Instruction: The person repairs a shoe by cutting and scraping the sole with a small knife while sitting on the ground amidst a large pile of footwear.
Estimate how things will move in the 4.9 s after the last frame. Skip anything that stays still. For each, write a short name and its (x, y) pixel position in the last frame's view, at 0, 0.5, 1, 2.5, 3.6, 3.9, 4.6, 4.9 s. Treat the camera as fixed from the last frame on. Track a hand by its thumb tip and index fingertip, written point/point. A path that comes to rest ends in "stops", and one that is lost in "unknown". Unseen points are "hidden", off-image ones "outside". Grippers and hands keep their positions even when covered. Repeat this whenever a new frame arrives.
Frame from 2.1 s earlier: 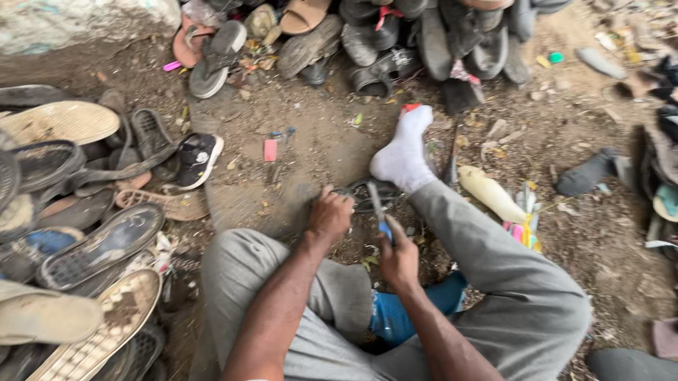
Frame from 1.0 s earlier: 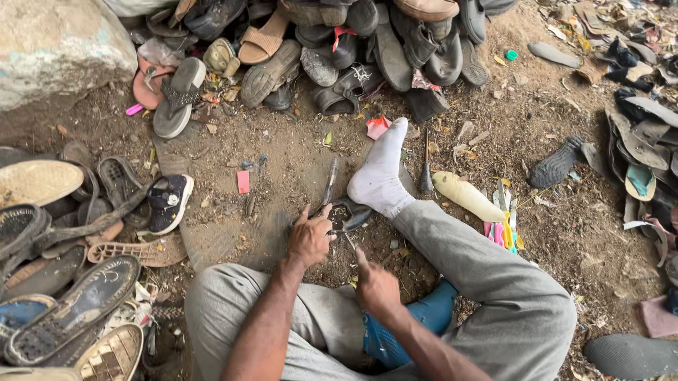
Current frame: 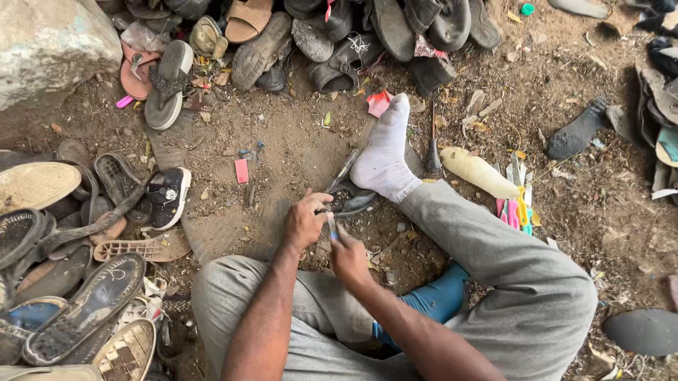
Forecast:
blue-handled knife: (333, 228) (317, 242) (331, 257) (374, 252) (370, 255) (366, 205) (362, 248) (360, 267)
worn black shoe with dark sole: (346, 199) (349, 200) (349, 211) (384, 191) (372, 193) (341, 216) stops
left hand: (330, 212)/(329, 203) (327, 210)/(325, 207) (329, 236)/(322, 239) (378, 240)/(383, 231) (373, 228)/(371, 227) (354, 192)/(353, 194) (347, 193)/(339, 200) (345, 193)/(339, 201)
right hand: (333, 243)/(333, 229) (318, 258)/(316, 245) (330, 264)/(326, 253) (371, 258)/(370, 250) (369, 254)/(365, 257) (366, 212)/(364, 210) (359, 237)/(361, 234) (364, 269)/(364, 256)

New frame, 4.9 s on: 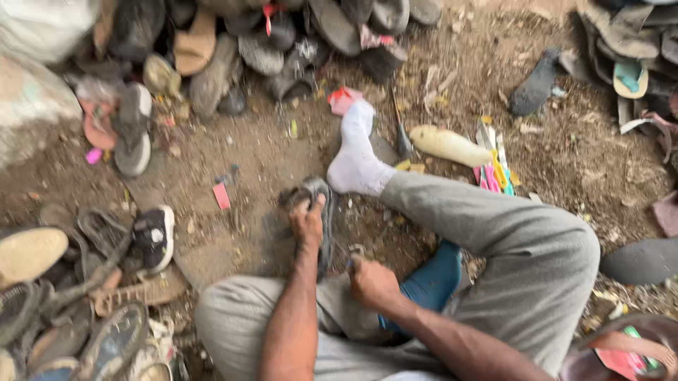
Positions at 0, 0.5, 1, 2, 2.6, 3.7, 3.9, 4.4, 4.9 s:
blue-handled knife: (352, 265) (352, 268) (352, 271) hidden hidden (376, 234) (374, 234) (371, 236) (368, 236)
worn black shoe with dark sole: (318, 224) (322, 221) (324, 229) (348, 226) (334, 225) (344, 229) (344, 229) (334, 234) (335, 232)
black shoe upper strip: hidden hidden hidden (323, 198) (292, 218) (271, 221) (311, 206) (306, 199) (287, 216)
left hand: (321, 196)/(318, 205) (314, 185)/(312, 192) (316, 189)/(311, 186) (337, 221)/(343, 217) (324, 240)/(314, 251) (323, 221)/(311, 224) (341, 236)/(324, 233) (342, 235)/(321, 235) (288, 246)/(280, 254)
right hand: (355, 266)/(354, 253) (340, 234)/(342, 231) (358, 276)/(360, 275) (353, 268)/(357, 266) (335, 236)/(333, 229) (382, 238)/(379, 225) (390, 251)/(382, 230) (385, 240)/(376, 236) (374, 251)/(368, 237)

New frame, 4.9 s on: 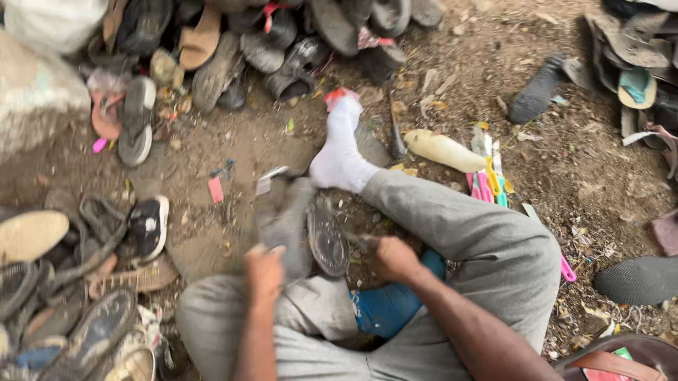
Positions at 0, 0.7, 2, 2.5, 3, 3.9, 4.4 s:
blue-handled knife: (360, 240) (361, 246) (342, 213) (335, 207) (334, 218) (316, 201) (318, 230)
black sandal with white markings: (297, 69) (297, 69) (295, 56) (275, 183) (308, 210) (298, 207) (300, 204)
left hand: (281, 246)/(273, 253) (319, 221)/(308, 228) (282, 83)/(263, 80) (264, 200)/(246, 201) (302, 216)/(303, 219) (306, 209)/(296, 215) (304, 201)/(295, 209)
right hand: (365, 256)/(360, 242) (367, 255)/(359, 244) (349, 228)/(347, 212) (341, 225)/(342, 207) (347, 236)/(343, 218) (333, 229)/(328, 210) (323, 232)/(323, 221)

